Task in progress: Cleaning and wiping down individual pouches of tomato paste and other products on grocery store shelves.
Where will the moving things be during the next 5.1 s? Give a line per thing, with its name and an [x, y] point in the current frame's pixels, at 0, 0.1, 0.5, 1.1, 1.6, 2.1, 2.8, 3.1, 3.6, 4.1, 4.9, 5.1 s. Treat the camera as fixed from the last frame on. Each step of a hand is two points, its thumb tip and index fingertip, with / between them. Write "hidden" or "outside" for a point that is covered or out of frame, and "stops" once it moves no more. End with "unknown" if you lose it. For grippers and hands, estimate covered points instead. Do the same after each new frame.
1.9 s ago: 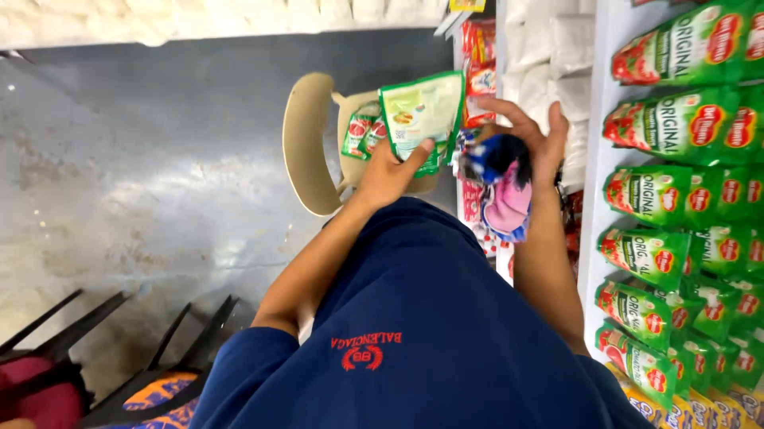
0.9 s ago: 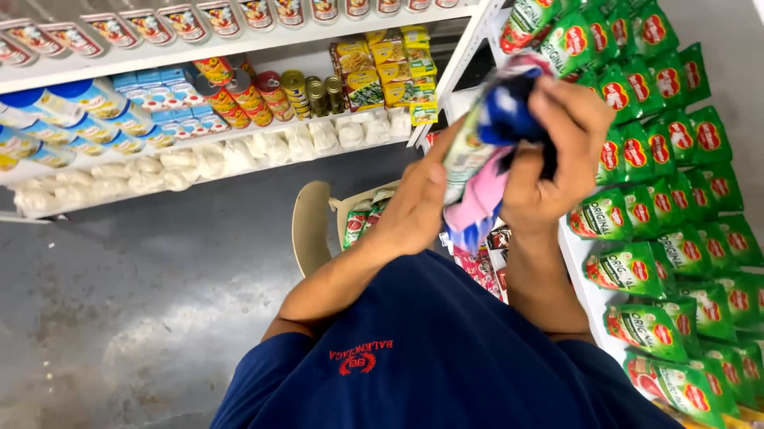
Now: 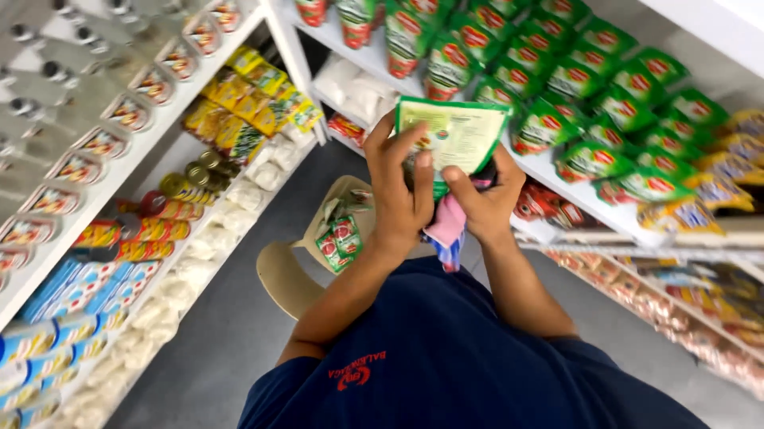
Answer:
pink, blue and black cloth: [449, 224] [465, 233] [560, 202] [690, 246] [726, 171] [660, 156] [525, 168] [524, 148] [515, 153] [525, 163] [646, 172] [671, 173]
green tomato paste pouch: [448, 141] [469, 147] [505, 185] [610, 143] [641, 203] [618, 184] [520, 145] [514, 146] [517, 129] [513, 138] [598, 158] [622, 175]
left hand: [432, 159]/[414, 120] [460, 171]/[451, 125] [510, 173]/[536, 152] [591, 150]/[619, 141] [645, 173]/[645, 151] [633, 138]/[601, 135] [500, 107]/[517, 140] [491, 110]/[516, 147] [494, 100]/[519, 132] [496, 121]/[500, 129] [587, 167]/[593, 155] [625, 161]/[629, 150]
right hand: [446, 175]/[464, 165] [468, 177]/[488, 162] [570, 188]/[569, 137] [678, 225]/[686, 191] [730, 209]/[734, 142] [638, 174]/[650, 145] [504, 183]/[507, 164] [506, 164]/[514, 143] [502, 158]/[507, 147] [508, 171]/[515, 161] [629, 181]/[643, 172] [656, 179]/[669, 171]

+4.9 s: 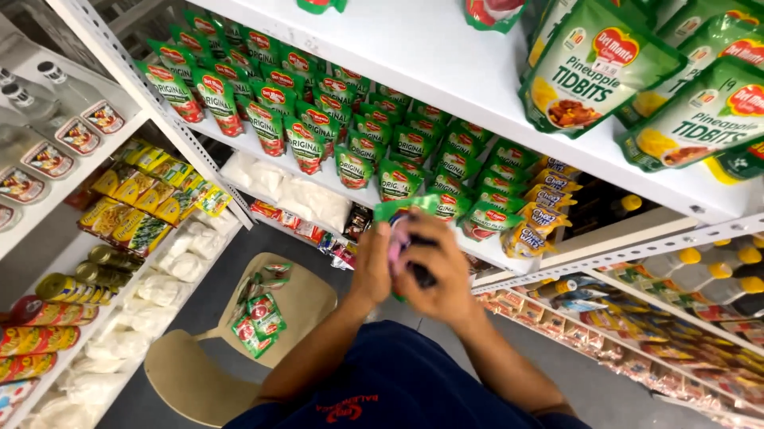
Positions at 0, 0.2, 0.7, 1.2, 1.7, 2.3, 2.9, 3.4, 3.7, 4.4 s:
pink, blue and black cloth: [407, 248] [432, 246] [392, 263] [337, 224] [323, 176] [302, 190] [313, 181] [313, 203] [317, 200] [334, 230]
green tomato paste pouch: [403, 232] [414, 248] [388, 234] [346, 211] [326, 207] [320, 195] [323, 218] [333, 196] [333, 199] [344, 214]
left hand: [392, 242]/[403, 229] [405, 237]/[421, 224] [356, 231]/[382, 248] [308, 198]/[339, 222] [303, 172]/[331, 195] [288, 182]/[320, 198] [292, 184]/[325, 199] [298, 188]/[327, 195] [305, 180]/[332, 195] [314, 186]/[346, 196]
right hand: [395, 257]/[404, 249] [422, 252]/[430, 244] [385, 282]/[389, 257] [337, 237]/[334, 221] [325, 187]/[324, 168] [295, 211]/[301, 188] [307, 200]/[310, 184] [306, 219]/[309, 206] [314, 214]/[314, 206] [329, 242]/[331, 235]

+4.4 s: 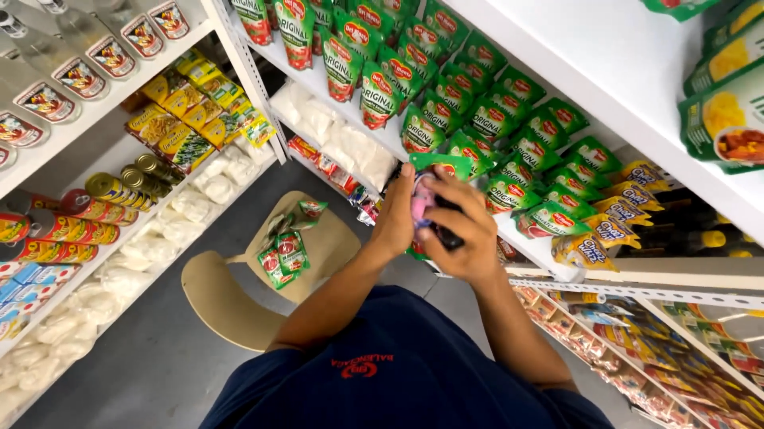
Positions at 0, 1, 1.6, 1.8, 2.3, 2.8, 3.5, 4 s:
pink, blue and black cloth: [430, 209] [488, 267] [497, 234] [464, 225] [460, 206] [578, 77] [571, 73] [465, 155]
green tomato paste pouch: [436, 191] [497, 251] [472, 164] [453, 123] [449, 79] outside outside outside
left hand: [419, 156]/[434, 170] [490, 213]/[499, 225] [501, 189]/[479, 137] [481, 142]/[467, 102] [431, 60]/[455, 59] outside outside [440, 109]/[445, 106]
right hand: [423, 221]/[424, 213] [513, 248]/[493, 231] [499, 233]/[491, 226] [455, 235]/[459, 215] [497, 186]/[483, 173] [670, 20]/[696, 7] [621, 24]/[656, 7] [490, 137]/[497, 103]

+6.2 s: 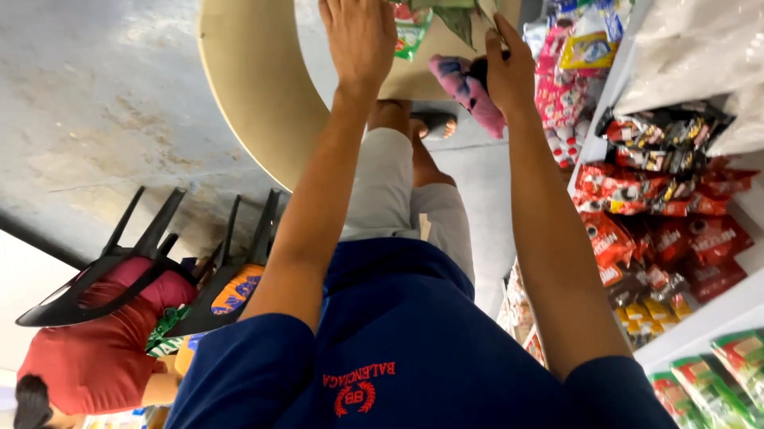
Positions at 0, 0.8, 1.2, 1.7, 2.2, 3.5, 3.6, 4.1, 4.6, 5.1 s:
pink, blue and black cloth: [468, 91] [512, 216] [750, 377] outside outside outside hidden outside outside outside
green tomato paste pouch: hidden [511, 150] [641, 272] outside outside outside outside outside outside outside
right hand: [492, 38]/[497, 14] [548, 164]/[531, 175] outside outside outside outside unknown

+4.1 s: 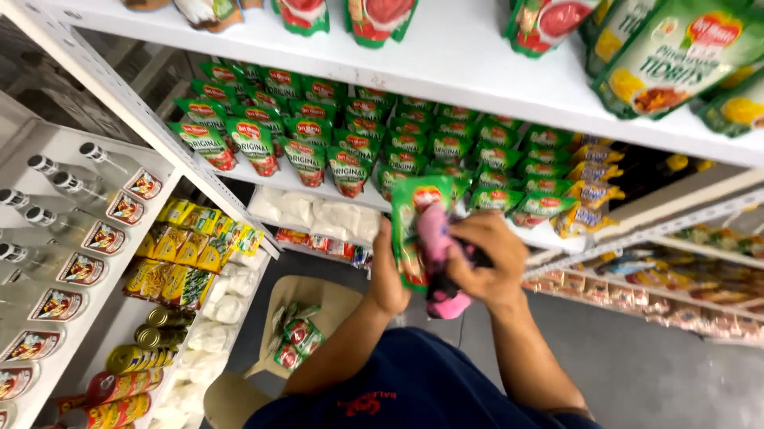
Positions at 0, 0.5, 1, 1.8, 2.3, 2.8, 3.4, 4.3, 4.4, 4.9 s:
pink, blue and black cloth: [442, 260] [466, 248] [521, 271] [503, 276] [424, 231] [408, 217] [372, 180] [394, 243] [419, 220] [433, 242]
green tomato paste pouch: [420, 226] [443, 188] [497, 190] [456, 210] [406, 213] [382, 218] [356, 203] [397, 209] [405, 218] [405, 195]
left hand: [383, 218]/[422, 216] [408, 193]/[435, 185] [471, 197]/[490, 197] [419, 202]/[460, 184] [369, 209]/[408, 216] [345, 207]/[391, 208] [324, 201]/[368, 200] [364, 230]/[380, 209] [380, 229]/[388, 208] [362, 206]/[395, 191]
right hand: [445, 248]/[447, 232] [473, 267]/[469, 246] [504, 260]/[494, 228] [488, 269]/[481, 249] [415, 236]/[414, 211] [401, 212]/[401, 191] [360, 185]/[364, 162] [395, 243]/[388, 221] [411, 220]/[408, 196] [432, 244]/[425, 225]

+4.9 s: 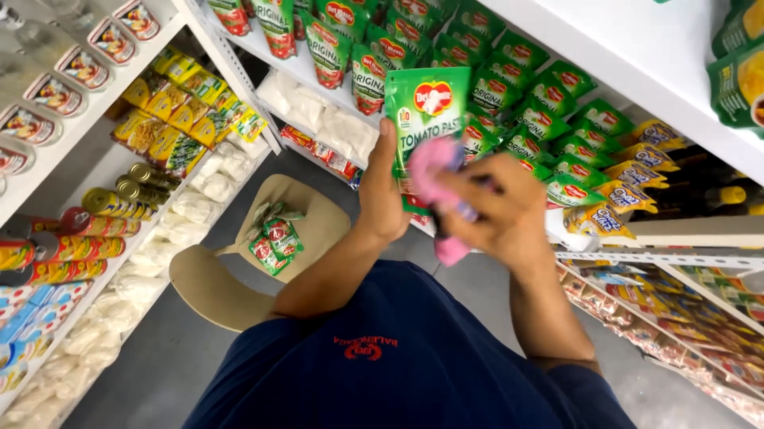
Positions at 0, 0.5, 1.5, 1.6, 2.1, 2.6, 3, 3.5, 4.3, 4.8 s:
pink, blue and black cloth: [442, 193] [420, 179] [379, 166] [401, 171] [361, 126] [427, 118] [376, 172] [349, 160] [335, 138] [330, 166]
green tomato paste pouch: [427, 131] [390, 119] [361, 83] [350, 74] [358, 69] [390, 102] [356, 100] [325, 79] [357, 65] [393, 86]
left hand: [376, 128]/[418, 124] [351, 136]/[388, 107] [297, 110]/[316, 69] [345, 87]/[335, 58] [372, 141]/[360, 91] [376, 119]/[394, 100] [353, 131]/[352, 108] [312, 84]/[301, 62] [338, 120]/[362, 86] [345, 105]/[392, 92]
right hand: [440, 195]/[439, 172] [415, 211]/[403, 176] [376, 181]/[371, 150] [405, 157]/[390, 142] [362, 157]/[359, 113] [445, 119]/[447, 83] [382, 162]/[384, 132] [342, 173]/[359, 146] [349, 155]/[353, 118] [357, 158]/[329, 145]

